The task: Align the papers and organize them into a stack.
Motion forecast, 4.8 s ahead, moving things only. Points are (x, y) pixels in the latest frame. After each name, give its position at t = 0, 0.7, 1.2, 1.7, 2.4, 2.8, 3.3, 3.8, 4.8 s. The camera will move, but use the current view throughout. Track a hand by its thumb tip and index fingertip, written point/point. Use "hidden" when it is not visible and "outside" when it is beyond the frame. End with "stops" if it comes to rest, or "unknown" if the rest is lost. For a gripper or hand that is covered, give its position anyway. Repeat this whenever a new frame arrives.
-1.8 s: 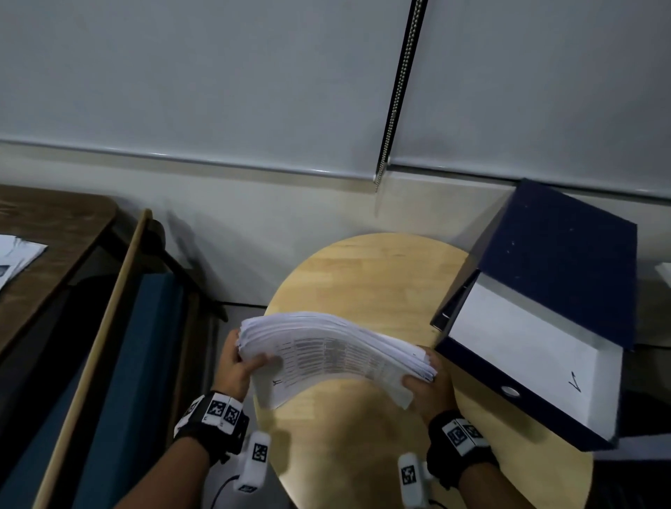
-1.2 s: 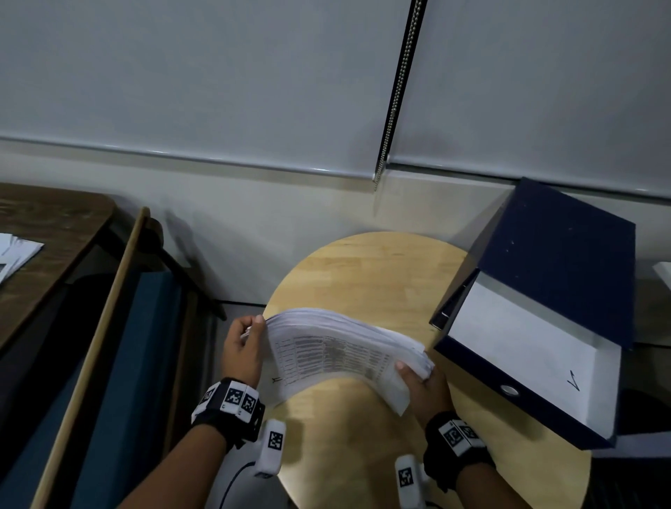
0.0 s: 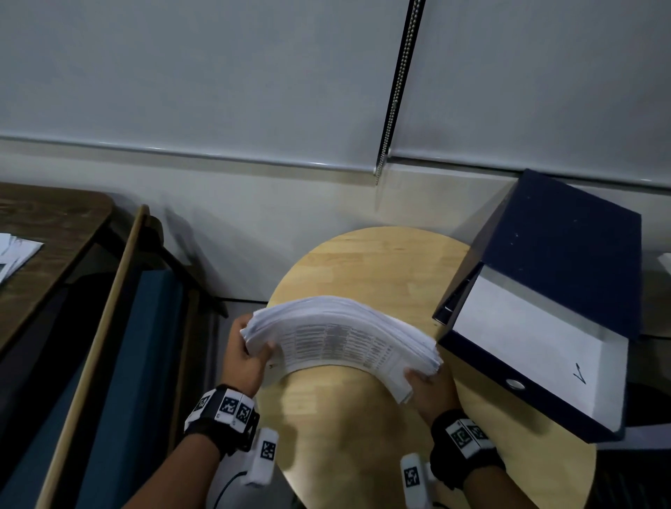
stack of printed white papers: (339, 336) (343, 356) (343, 340) (344, 351) (345, 353) (345, 351) (345, 349) (345, 350) (344, 342)
left hand: (279, 342)/(265, 321) (258, 364)/(264, 333) (273, 341)/(276, 325) (281, 335)/(270, 325) (269, 313)/(272, 327) (270, 311)/(274, 324) (270, 310)/(276, 325) (269, 310)/(274, 328) (292, 339)/(269, 312)
right hand: (408, 372)/(413, 346) (416, 395)/(422, 359) (406, 373)/(411, 347) (407, 367)/(422, 349) (428, 346)/(419, 346) (422, 353)/(422, 344) (423, 345)/(426, 352) (423, 348)/(420, 350) (436, 351)/(420, 343)

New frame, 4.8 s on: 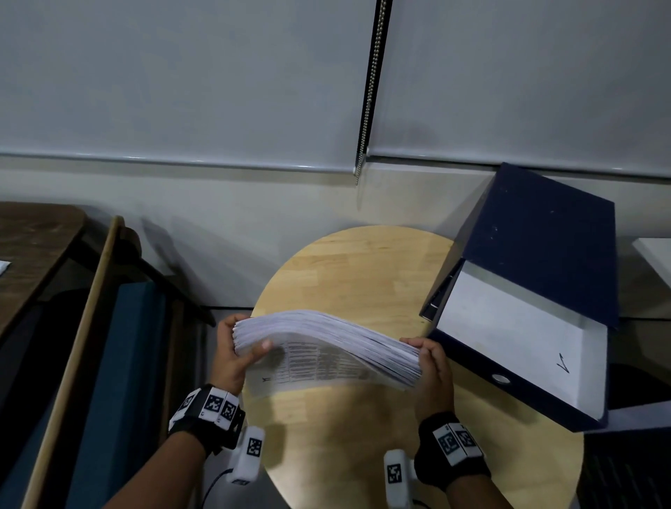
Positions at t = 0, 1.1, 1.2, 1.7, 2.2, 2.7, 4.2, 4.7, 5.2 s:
stack of printed white papers: (328, 348) (321, 337) (320, 337) (317, 343) (312, 340) (312, 340) (314, 345) (317, 340) (315, 335)
left hand: (274, 349)/(250, 322) (255, 347)/(250, 340) (254, 346)/(247, 341) (234, 324)/(236, 334) (248, 341)/(238, 327) (252, 338)/(242, 328) (250, 357)/(247, 342) (239, 357)/(241, 333) (245, 350)/(240, 331)
right hand: (421, 351)/(406, 344) (387, 348)/(391, 335) (388, 348)/(392, 337) (389, 339)/(391, 340) (383, 350)/(393, 332) (382, 382)/(387, 334) (387, 365)/(389, 342) (392, 362)/(389, 338) (382, 345)/(390, 326)

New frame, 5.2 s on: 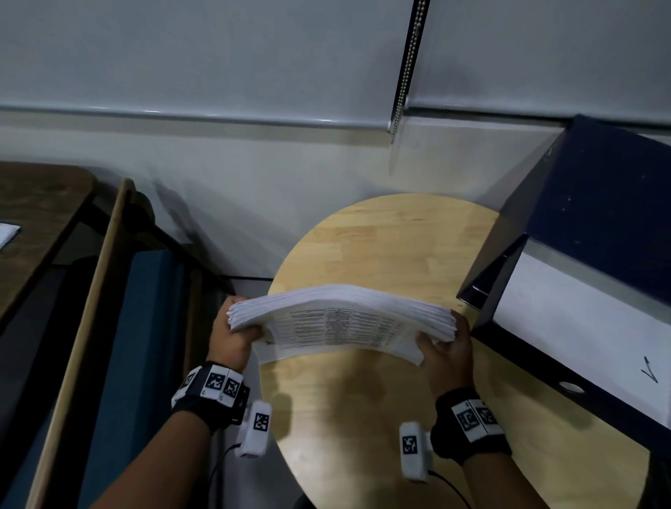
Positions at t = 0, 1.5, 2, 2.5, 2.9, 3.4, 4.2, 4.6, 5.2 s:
stack of printed white papers: (341, 319) (334, 300) (338, 303) (387, 332) (399, 345) (398, 349) (405, 341) (409, 357) (406, 354)
left hand: (261, 333)/(256, 311) (272, 308)/(254, 290) (313, 267)/(349, 241) (309, 296)/(306, 246) (372, 326)/(327, 294) (347, 305)/(326, 293) (348, 349)/(334, 321) (359, 326)/(336, 302) (322, 293)/(341, 299)
right hand: (418, 333)/(428, 313) (425, 292)/(423, 296) (372, 286)/(366, 260) (449, 301)/(451, 271) (439, 332)/(456, 296) (452, 315)/(476, 280) (448, 347)/(475, 306) (459, 338)/(488, 307) (492, 306)/(476, 307)

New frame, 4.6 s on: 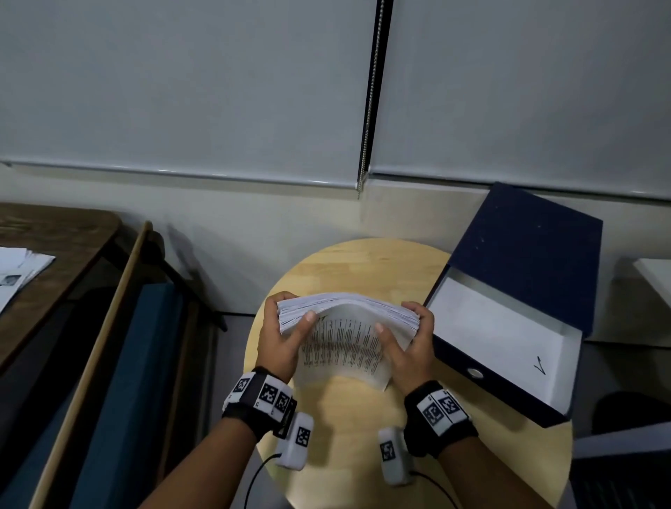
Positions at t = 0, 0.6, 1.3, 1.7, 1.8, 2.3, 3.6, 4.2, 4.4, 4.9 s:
stack of printed white papers: (345, 337) (344, 337) (348, 332) (358, 319) (357, 318) (340, 326) (328, 325) stops
left hand: (310, 313)/(298, 301) (289, 295)/(302, 300) (320, 321)/(306, 300) (315, 312)/(309, 302) (311, 309)/(310, 298) (316, 321)/(302, 309) (303, 315)/(290, 299) (286, 289)/(284, 293) (279, 285)/(284, 292) (269, 287)/(285, 293)
right hand: (377, 323)/(400, 305) (398, 302)/(392, 306) (393, 327)/(401, 293) (287, 341)/(295, 282) (283, 344)/(294, 281) (341, 337)/(358, 274) (366, 318)/(380, 300) (371, 298)/(379, 297) (379, 287)/(379, 295) (380, 287)/(377, 296)

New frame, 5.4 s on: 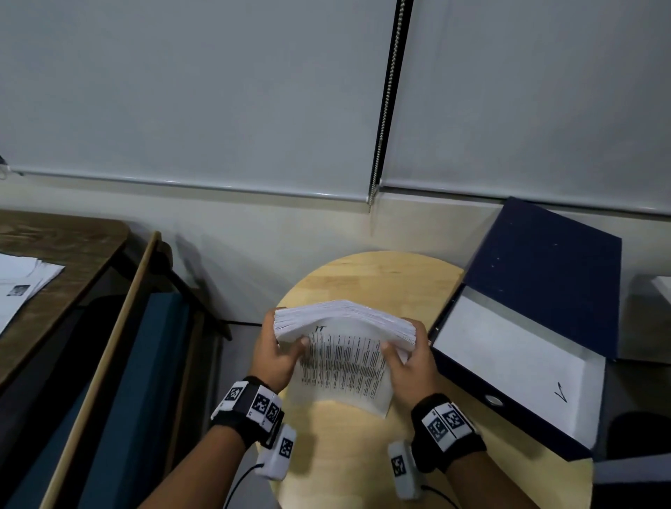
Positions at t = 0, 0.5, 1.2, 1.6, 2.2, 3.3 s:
left hand: (311, 339)/(295, 314) (308, 352)/(301, 319) (311, 347)/(293, 319) (284, 310)/(298, 316) (280, 303)/(296, 310) (315, 347)/(303, 329)
right hand: (381, 343)/(393, 323) (381, 351)/(401, 328) (379, 356)/(400, 324) (396, 319)/(393, 324) (401, 316)/(392, 321) (384, 326)/(392, 307)

